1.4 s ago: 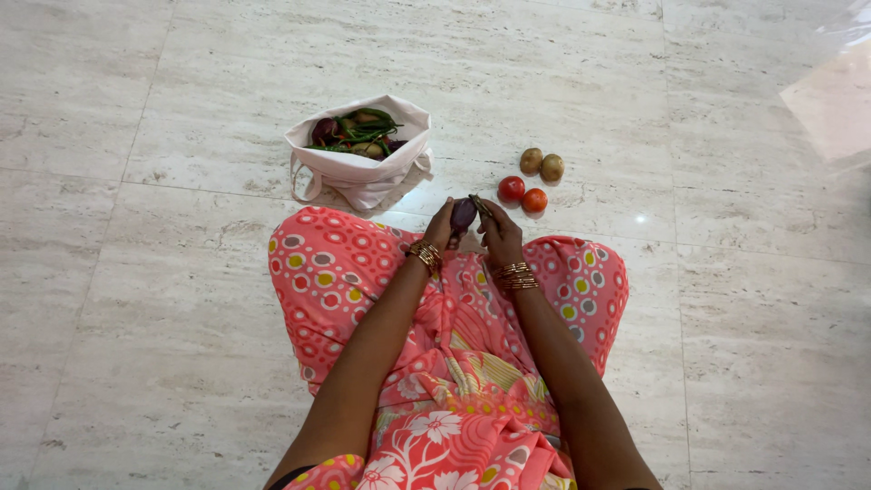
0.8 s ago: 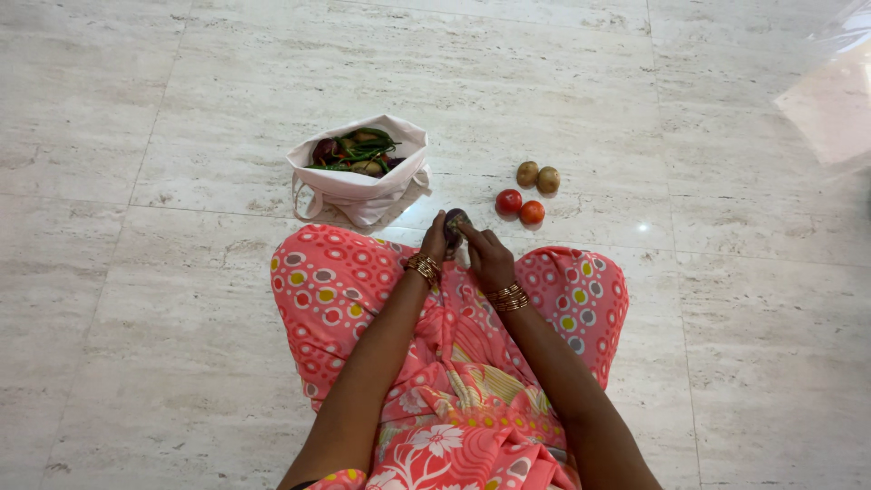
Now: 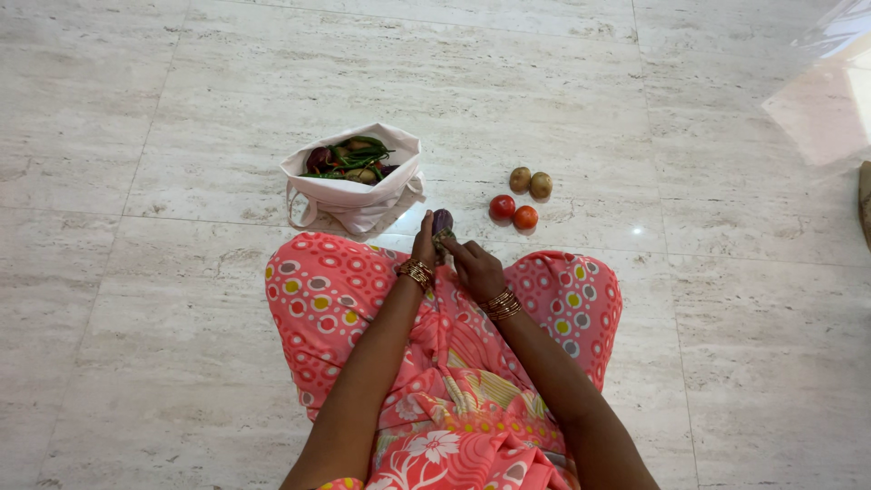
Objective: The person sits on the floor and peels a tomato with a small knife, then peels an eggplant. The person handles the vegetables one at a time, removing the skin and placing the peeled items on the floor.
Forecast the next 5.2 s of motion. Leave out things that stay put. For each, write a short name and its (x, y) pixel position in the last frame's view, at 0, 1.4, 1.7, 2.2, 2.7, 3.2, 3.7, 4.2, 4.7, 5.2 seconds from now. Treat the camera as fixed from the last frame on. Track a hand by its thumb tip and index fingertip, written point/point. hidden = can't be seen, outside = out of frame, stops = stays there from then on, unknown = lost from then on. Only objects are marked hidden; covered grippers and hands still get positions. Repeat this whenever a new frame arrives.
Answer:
small purple eggplant with green stem: (442, 226) (454, 233) (445, 224) (459, 223) (448, 220) (443, 218) (461, 226) (438, 221) (456, 224) (447, 223)
left hand: (427, 211)/(444, 234) (442, 216)/(454, 240) (431, 209)/(451, 224) (448, 205)/(458, 231) (434, 206)/(455, 227) (429, 203)/(447, 226) (445, 212)/(462, 219) (421, 210)/(437, 220) (441, 211)/(458, 227) (435, 209)/(449, 227)
right hand: (457, 257)/(445, 238) (473, 241)/(467, 219) (459, 257)/(445, 235) (475, 229)/(471, 212) (463, 234)/(451, 216) (461, 243)/(449, 224) (476, 224)/(473, 206) (456, 249)/(442, 229) (473, 226)/(469, 210) (463, 243)/(453, 223)

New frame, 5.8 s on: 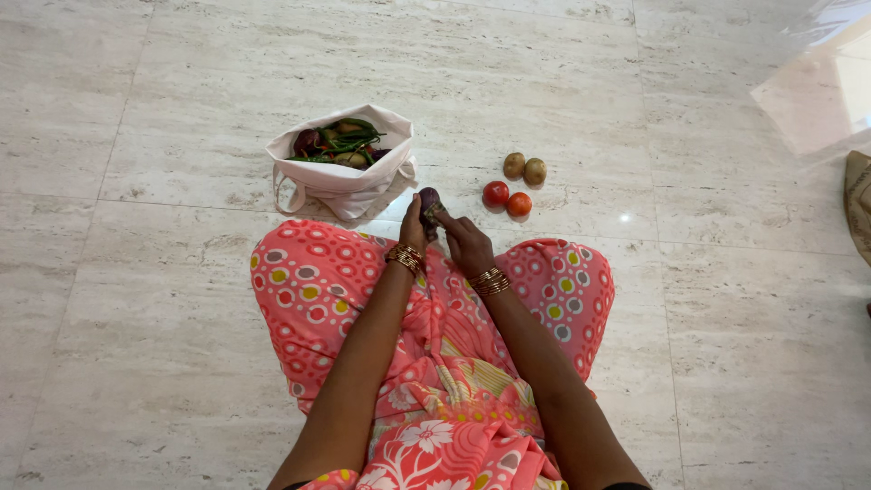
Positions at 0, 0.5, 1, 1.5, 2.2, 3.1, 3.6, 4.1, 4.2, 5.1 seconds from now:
small purple eggplant with green stem: (430, 206) (453, 213) (428, 205) (452, 215) (445, 209) (447, 214) (427, 204) (454, 213) stops
left hand: (415, 192)/(430, 207) (439, 198)/(453, 224) (413, 192)/(434, 215) (440, 199)/(453, 224) (428, 196)/(445, 222) (433, 196)/(448, 210) (410, 191)/(430, 206) (441, 198)/(453, 222) (444, 198)/(455, 220) (442, 197)/(460, 205)
right hand: (451, 234)/(438, 212) (470, 214)/(468, 193) (447, 238)/(433, 214) (471, 218)/(465, 198) (467, 225)/(460, 201) (467, 224)/(462, 199) (444, 241)/(431, 219) (474, 217)/(470, 198) stops

